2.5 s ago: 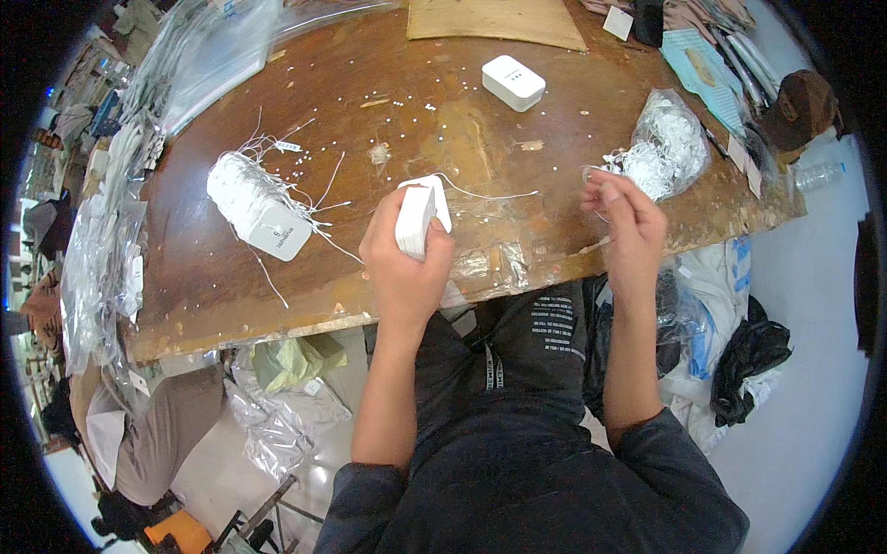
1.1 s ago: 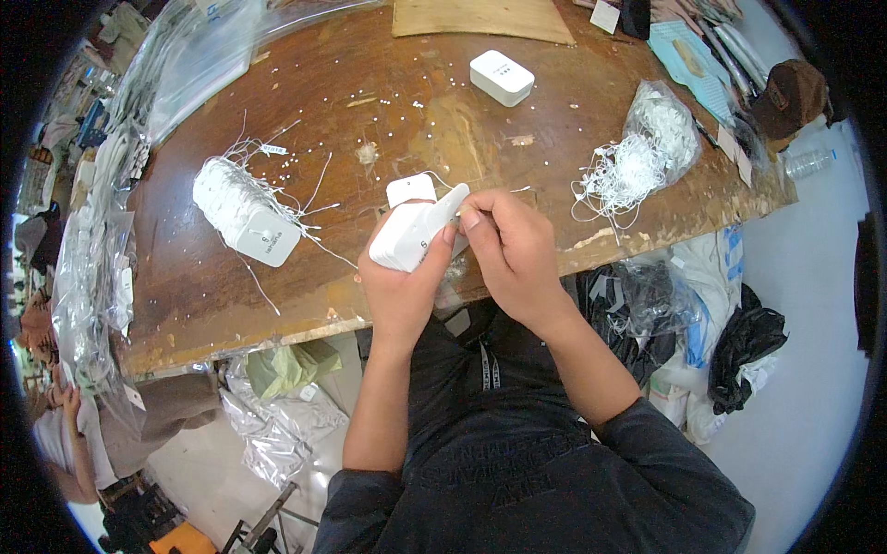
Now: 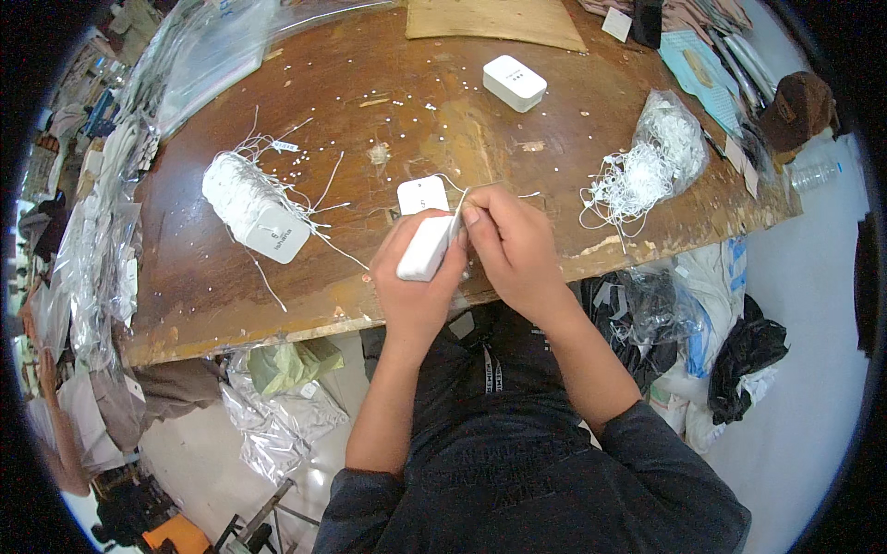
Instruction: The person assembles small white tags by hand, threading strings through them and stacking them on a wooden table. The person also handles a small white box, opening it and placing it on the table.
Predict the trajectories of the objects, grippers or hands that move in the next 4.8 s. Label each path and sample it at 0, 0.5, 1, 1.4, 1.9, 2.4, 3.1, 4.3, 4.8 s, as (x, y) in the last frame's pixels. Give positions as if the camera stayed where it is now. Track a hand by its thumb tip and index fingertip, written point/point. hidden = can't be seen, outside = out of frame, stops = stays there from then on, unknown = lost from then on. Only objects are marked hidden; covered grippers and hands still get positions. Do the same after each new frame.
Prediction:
stack of white tags: (424, 248) (488, 296) (391, 208) (401, 231) (410, 233) (447, 233) (434, 241) (430, 244) (411, 235)
left hand: (458, 242)/(444, 216) (479, 277)/(484, 257) (418, 197)/(399, 187) (424, 224)/(416, 208) (433, 229)/(419, 213) (469, 233)/(461, 213) (462, 239)/(463, 217) (456, 247)/(465, 219) (437, 225)/(442, 205)
right hand: (472, 212)/(470, 214) (504, 188)/(513, 210) (490, 187)/(500, 162) (458, 218)/(460, 191) (546, 186)/(550, 174) (611, 213)/(616, 203) (607, 203)/(601, 193) (486, 229)/(466, 195) (580, 198)/(586, 199)

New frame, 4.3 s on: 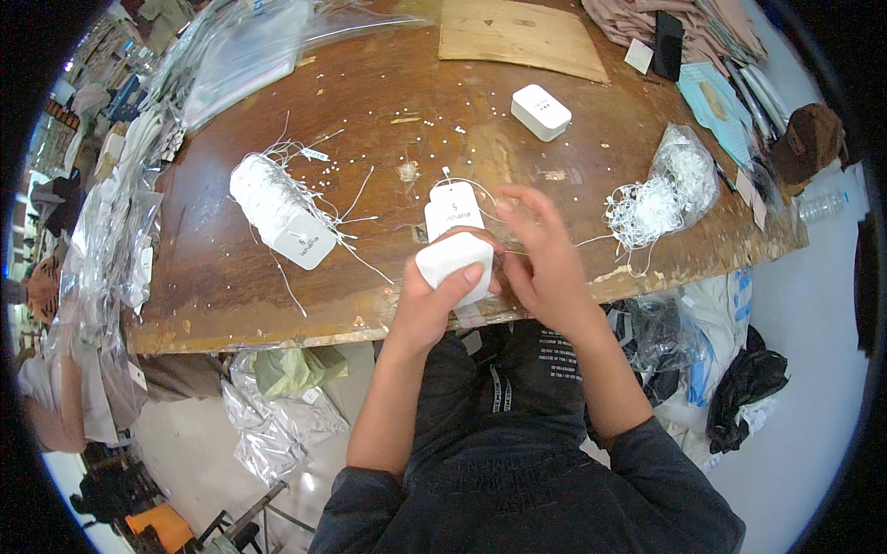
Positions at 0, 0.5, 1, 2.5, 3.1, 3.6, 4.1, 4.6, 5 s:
stack of white tags: (455, 263) (436, 253) (491, 277) (690, 250) (682, 244) (683, 259) (698, 295) (700, 318) (638, 267)
left hand: (479, 268)/(489, 241) (462, 245)/(467, 226) (520, 286)/(523, 260) (705, 259)/(701, 246) (698, 260)/(693, 240) (695, 265)/(696, 252) (691, 291)/(712, 277) (698, 304)/(713, 296) (658, 277)/(657, 260)
right hand: (507, 252)/(491, 219) (596, 228)/(602, 228) (524, 274)/(513, 236) (709, 259)/(709, 260) (713, 257)/(712, 259) (713, 260)/(711, 263) (722, 280)/(712, 279) (715, 278)/(708, 291) (754, 269)/(739, 268)

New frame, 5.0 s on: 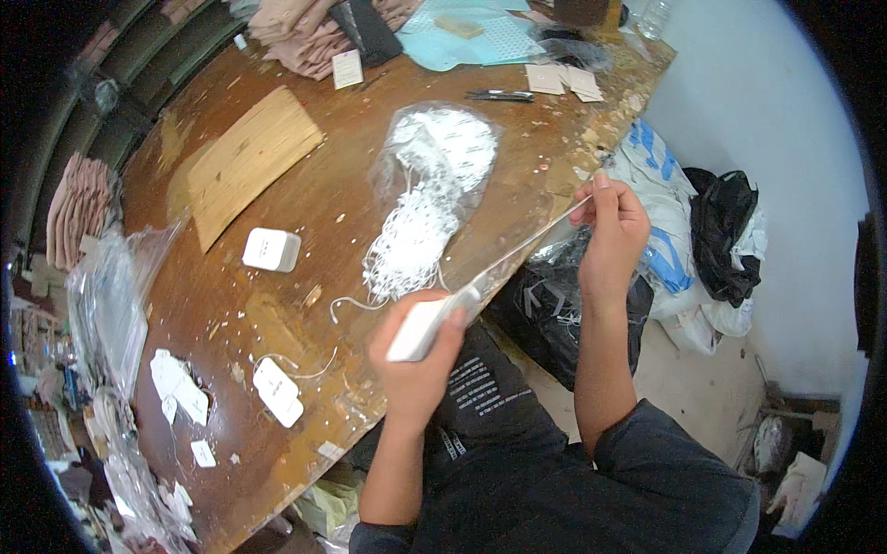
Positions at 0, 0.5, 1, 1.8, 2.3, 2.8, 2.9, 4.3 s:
stack of white tags: (420, 328) (290, 410) (261, 443) (264, 445) (268, 443) (274, 439) (275, 438) (259, 429)
left hand: (455, 314)/(441, 299) (307, 390)/(291, 379) (256, 436)/(252, 420) (261, 434)/(250, 422) (267, 433)/(262, 416) (279, 427)/(271, 411) (281, 426)/(273, 411) (266, 412)/(263, 403)
right hand: (594, 178)/(574, 193) (317, 378)/(304, 360) (290, 386)/(284, 375) (353, 333)/(344, 324) (386, 315)/(372, 308) (313, 416)/(308, 407) (308, 415)/(304, 407) (307, 409)/(286, 381)

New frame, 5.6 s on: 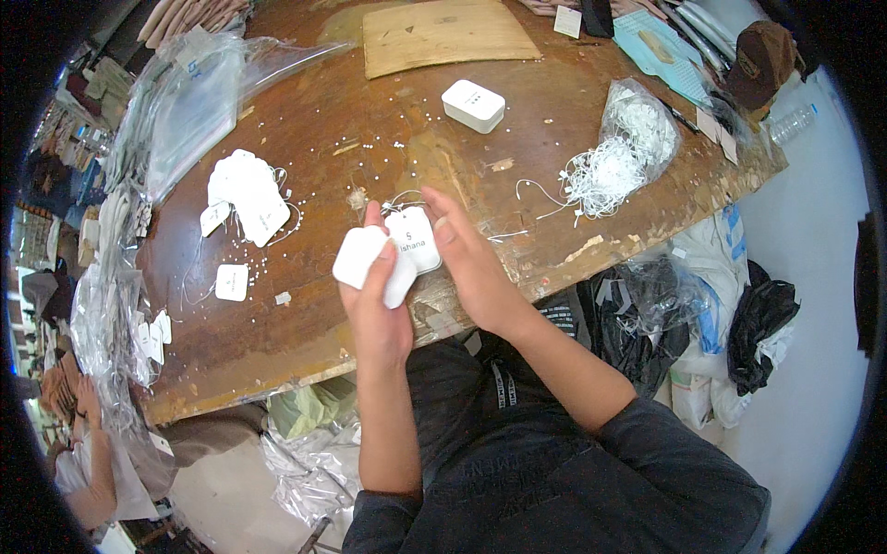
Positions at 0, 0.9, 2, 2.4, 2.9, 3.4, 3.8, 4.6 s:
stack of white tags: (370, 263) (393, 279) (395, 287) (453, 323) (335, 271) (409, 282) (386, 287) (359, 297)
left hand: (379, 245)/(364, 217) (413, 262)/(413, 248) (425, 269)/(409, 256) (437, 300)/(440, 273) (369, 247)/(358, 241) (414, 280)/(408, 254) (407, 274)/(399, 259) (328, 299)/(369, 266)
right hand: (436, 220)/(428, 192) (496, 228)/(483, 216) (431, 246)/(440, 240) (439, 232)/(449, 246) (417, 214)/(412, 196) (448, 220)/(451, 199) (565, 194)/(573, 185) (467, 285)/(456, 280)

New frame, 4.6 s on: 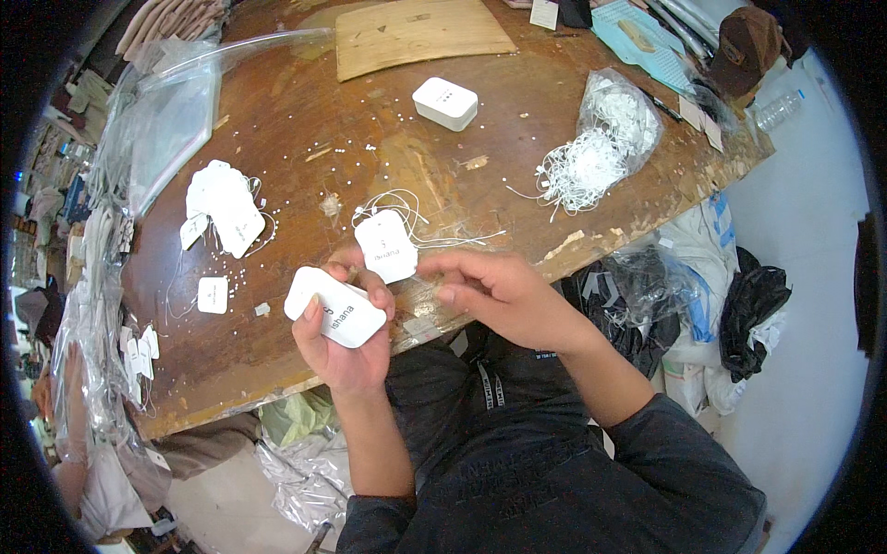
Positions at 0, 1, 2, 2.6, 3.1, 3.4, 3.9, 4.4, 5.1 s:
stack of white tags: (333, 306) (377, 295) (441, 349) (335, 268) (347, 257) (340, 258) (320, 275) (343, 266) (328, 283)
small pile of strung white tags: (385, 245) (385, 245) (385, 245) (385, 245) (385, 245) (388, 247) (385, 251) (398, 228) (399, 240)
left hand: (302, 310)/(342, 274) (396, 280)/(387, 264) (432, 319)/(432, 295) (365, 248)/(350, 240) (374, 240)/(361, 231) (366, 235)/(352, 230) (333, 249)/(317, 236) (355, 241)/(330, 216) (332, 254)/(327, 228)
right hand: (442, 289)/(432, 283) (429, 258)/(432, 253) (426, 241)/(432, 255) (409, 187)/(420, 184) (414, 173)/(426, 165) (403, 221)/(412, 194) (402, 291)/(398, 232) (398, 274)/(405, 220) (488, 230)/(484, 199)

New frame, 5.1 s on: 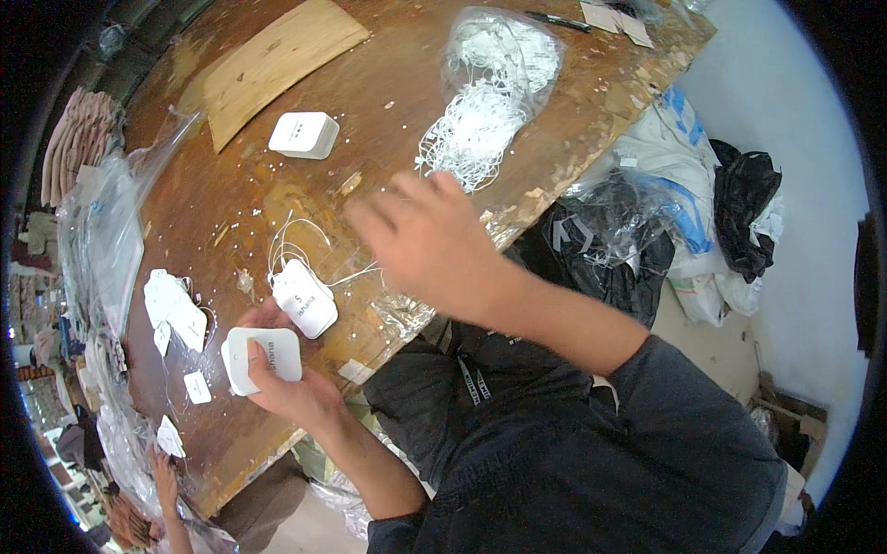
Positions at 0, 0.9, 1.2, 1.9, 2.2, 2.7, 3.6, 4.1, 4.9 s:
stack of white tags: (262, 359) (378, 257) (382, 264) (362, 257) (366, 261) (373, 275) (445, 305) (283, 338) (311, 298)
left hand: (251, 336)/(245, 309) (389, 243)/(382, 234) (388, 247)/(380, 236) (376, 253)/(364, 245) (392, 240)/(375, 231) (400, 248)/(378, 239) (431, 290)/(428, 259) (301, 309)/(288, 303) (238, 336)/(194, 310)
right hand: (384, 252)/(368, 221) (436, 155)/(437, 138) (439, 152)/(442, 145) (380, 303)/(375, 290) (413, 221)/(418, 216) (402, 219)/(405, 218) (416, 226)/(425, 245) (329, 306)/(312, 275) (328, 302)/(305, 253)

